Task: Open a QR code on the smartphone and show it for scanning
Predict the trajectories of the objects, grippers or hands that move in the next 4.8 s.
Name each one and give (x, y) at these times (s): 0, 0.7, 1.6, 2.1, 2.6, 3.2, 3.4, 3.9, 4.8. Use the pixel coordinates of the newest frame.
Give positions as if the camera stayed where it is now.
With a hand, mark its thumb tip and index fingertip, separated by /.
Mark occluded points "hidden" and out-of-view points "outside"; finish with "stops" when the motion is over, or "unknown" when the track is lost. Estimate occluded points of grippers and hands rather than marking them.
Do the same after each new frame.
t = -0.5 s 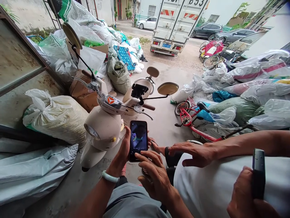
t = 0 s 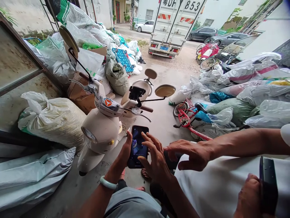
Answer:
smartphone with lit screen: (139, 147) (138, 147) (131, 144) (133, 146) (134, 148) (135, 149) (135, 147) (135, 147) (134, 144)
left hand: (130, 131)/(141, 131) (130, 132)/(140, 132) (119, 129)/(140, 134) (121, 131)/(142, 135) (123, 133)/(142, 137) (124, 133)/(144, 139) (124, 132)/(142, 136) (125, 132)/(142, 135) (123, 129)/(142, 135)
right hand: (139, 158)/(141, 145) (141, 154)/(143, 143) (147, 172)/(144, 168) (145, 175)/(143, 171) (143, 158)/(145, 148) (146, 155)/(146, 147) (145, 159)/(145, 151) (146, 160)/(146, 152) (137, 182)/(135, 173)

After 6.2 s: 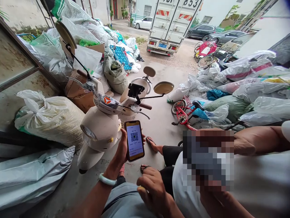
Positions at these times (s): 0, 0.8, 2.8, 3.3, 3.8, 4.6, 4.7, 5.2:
left hand: (122, 128)/(140, 130) (127, 132)/(143, 131) (125, 133)/(142, 130) (123, 132)/(142, 131) (124, 131)/(144, 132) (123, 128)/(144, 130) stops
right hand: (139, 188)/(139, 190) (119, 200)/(130, 198) unknown

